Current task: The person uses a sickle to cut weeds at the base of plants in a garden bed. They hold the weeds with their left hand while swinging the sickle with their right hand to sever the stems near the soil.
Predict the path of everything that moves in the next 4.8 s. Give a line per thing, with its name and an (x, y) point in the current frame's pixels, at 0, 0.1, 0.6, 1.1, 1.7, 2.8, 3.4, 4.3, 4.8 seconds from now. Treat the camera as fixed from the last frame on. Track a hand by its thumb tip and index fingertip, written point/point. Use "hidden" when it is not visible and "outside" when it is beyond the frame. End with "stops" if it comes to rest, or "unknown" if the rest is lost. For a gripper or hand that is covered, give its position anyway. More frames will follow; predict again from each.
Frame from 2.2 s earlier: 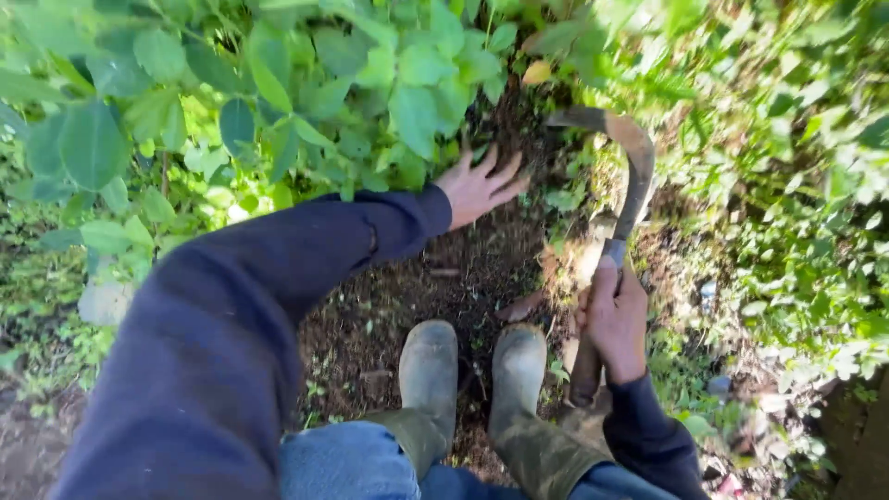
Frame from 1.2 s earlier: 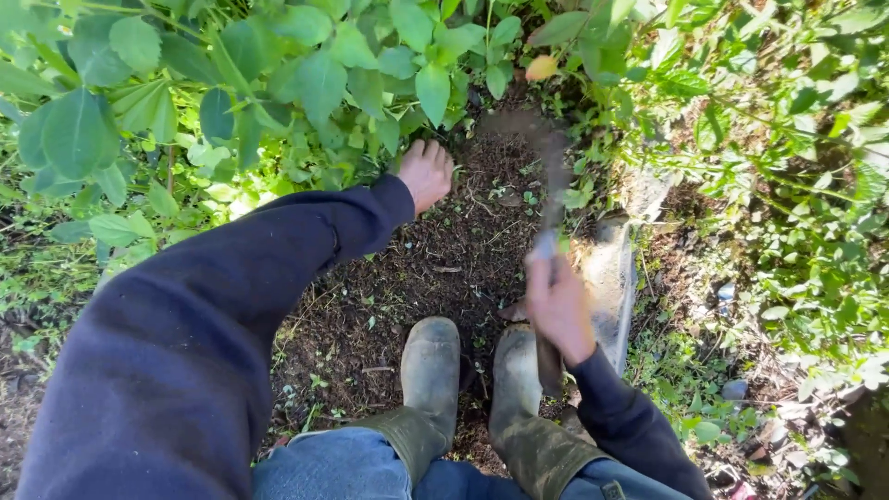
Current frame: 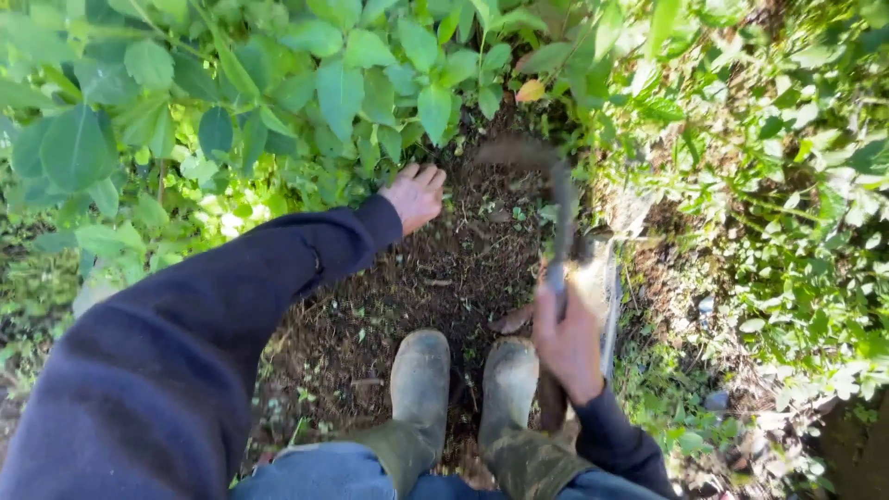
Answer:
curved sickle with wooden handle: (558, 264) (574, 247) (519, 265) (507, 264) (540, 232) (512, 249) (530, 251) (507, 283) (531, 267)
bunch of leafy green weeds: (386, 108) (384, 116) (380, 112) (387, 115) (366, 135) (357, 133) (352, 161) (359, 154) (340, 169)
left hand: (430, 196)/(425, 193) (432, 196)/(428, 193) (425, 199)/(422, 196) (426, 199)/(425, 195) (425, 205)/(431, 199) (420, 206)/(422, 203) (403, 235)/(407, 229) (414, 227)/(415, 215) (386, 243)/(390, 237)
right hand: (538, 288)/(533, 302) (548, 270)/(540, 282) (513, 281)/(515, 298) (494, 293)/(509, 303) (524, 258)/(525, 275) (516, 266)/(510, 289) (522, 267)/(514, 296) (508, 292)/(506, 321) (516, 282)/(511, 306)

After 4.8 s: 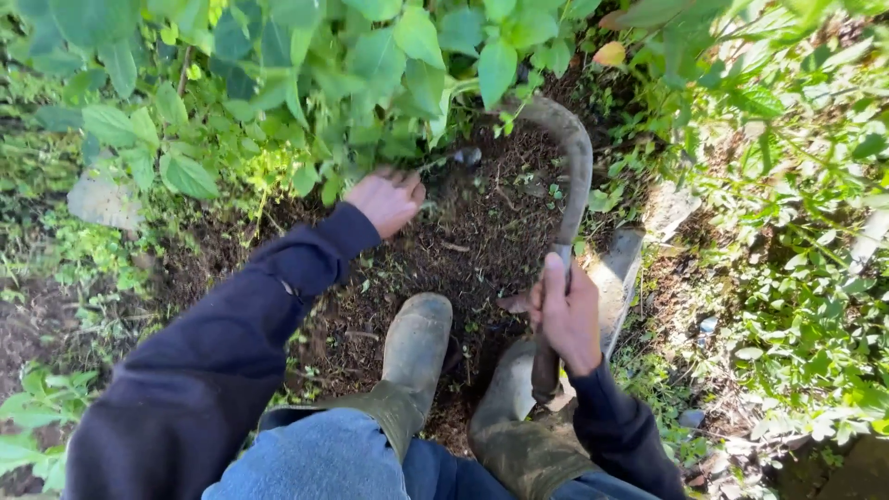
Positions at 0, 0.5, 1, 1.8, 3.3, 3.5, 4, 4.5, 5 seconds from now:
curved sickle with wooden handle: (564, 246) (564, 246) (526, 255) (516, 251) (522, 255) (487, 255) (515, 258) (488, 244) (488, 242)
left hand: (409, 192)/(414, 186) (437, 184)/(438, 175) (418, 188)/(428, 175) (416, 208)/(421, 202) (399, 196)/(408, 190) (398, 199)/(407, 194) (388, 207)/(402, 197) (380, 221)/(398, 200) (390, 212)/(409, 178)
right hand: (544, 259)/(532, 282) (550, 260)/(536, 282) (528, 263)/(517, 293) (510, 261)/(505, 291) (505, 276)/(508, 302) (479, 271)/(490, 294) (494, 279)/(501, 302) (481, 258)/(486, 285) (479, 264)/(493, 287)

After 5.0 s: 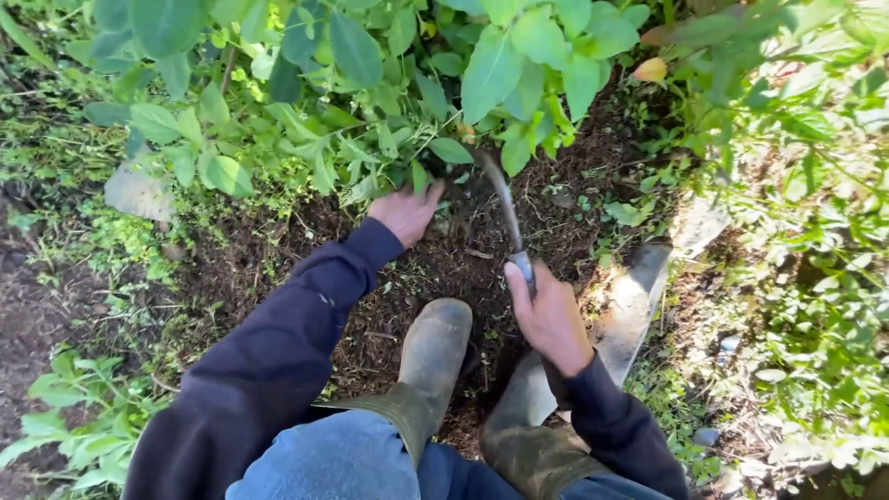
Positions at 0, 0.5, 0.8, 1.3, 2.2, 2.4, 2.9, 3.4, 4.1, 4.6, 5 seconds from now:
curved sickle with wooden handle: (518, 256) (544, 281) (545, 298) (631, 254) (574, 207) (567, 222) (616, 228) (584, 233) (605, 227) (574, 224) (583, 268)
bunch of leafy green weeds: (410, 119) (408, 117) (416, 103) (483, 67) (414, 65) (409, 75) (412, 77) (416, 60) (415, 73) (415, 61) (407, 92)
left hand: (416, 217)/(438, 186) (410, 223)/(420, 208) (420, 209)/(436, 185) (513, 131)/(525, 131) (490, 138)/(506, 116) (492, 135)/(505, 114) (485, 145)/(500, 113) (482, 153)/(500, 115) (481, 166)/(493, 125) stops
right hand: (508, 277)/(519, 301) (534, 294)/(528, 320) (543, 307)/(539, 333) (619, 270)/(601, 281) (562, 226)/(554, 248) (560, 231)/(552, 253) (587, 234)/(585, 260) (572, 242)/(560, 269) (580, 234)/(569, 255) (563, 239)/(552, 265) (576, 257)/(562, 292)

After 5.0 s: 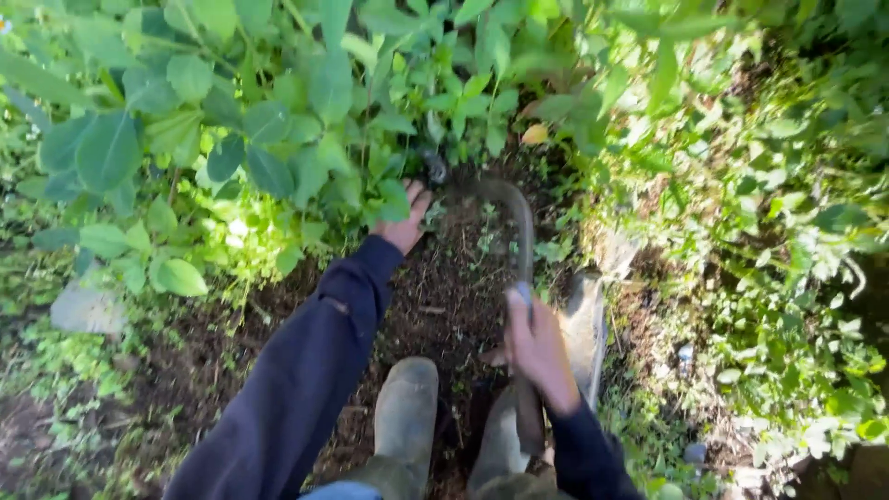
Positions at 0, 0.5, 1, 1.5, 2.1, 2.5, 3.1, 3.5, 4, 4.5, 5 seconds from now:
curved sickle with wooden handle: (524, 287) (543, 266) (500, 243) (521, 251) (503, 261) (510, 264) (499, 272) (494, 287) (483, 272) (498, 260) (486, 265)
bunch of leafy green weeds: (351, 156) (348, 162) (367, 125) (372, 113) (366, 143) (356, 140) (353, 148) (348, 147) (385, 134) (348, 152) (350, 150)
left hand: (431, 213)/(434, 177) (418, 233)/(431, 196) (432, 210)/(431, 173) (441, 146)/(435, 126) (421, 220)/(429, 181) (441, 205)/(431, 174) (419, 232)/(419, 195) (397, 231)/(392, 197) (391, 221)/(408, 201) (404, 200)/(400, 190) (393, 204)/(394, 191)
right hand: (514, 279)/(511, 313) (526, 268)/(518, 299) (496, 252)/(491, 268) (512, 261)/(505, 283) (496, 269)/(493, 290) (498, 266)/(493, 289) (493, 278)/(487, 303) (492, 286)/(486, 315) (480, 284)/(473, 302) (488, 275)/(479, 293) (482, 277)/(478, 294)

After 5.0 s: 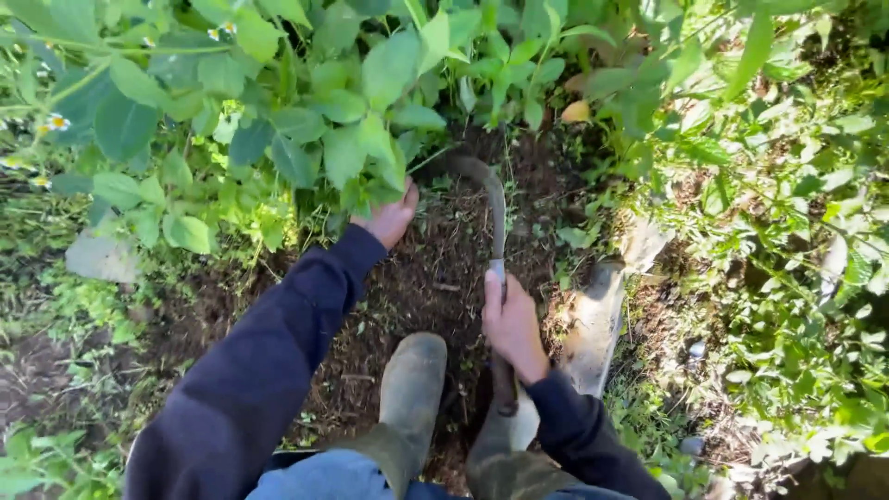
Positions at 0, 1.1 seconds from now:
curved sickle with wooden handle: (497, 265) (495, 236)
bunch of leafy green weeds: (361, 139) (319, 143)
right hand: (493, 278)/(488, 294) (485, 258)/(490, 275)

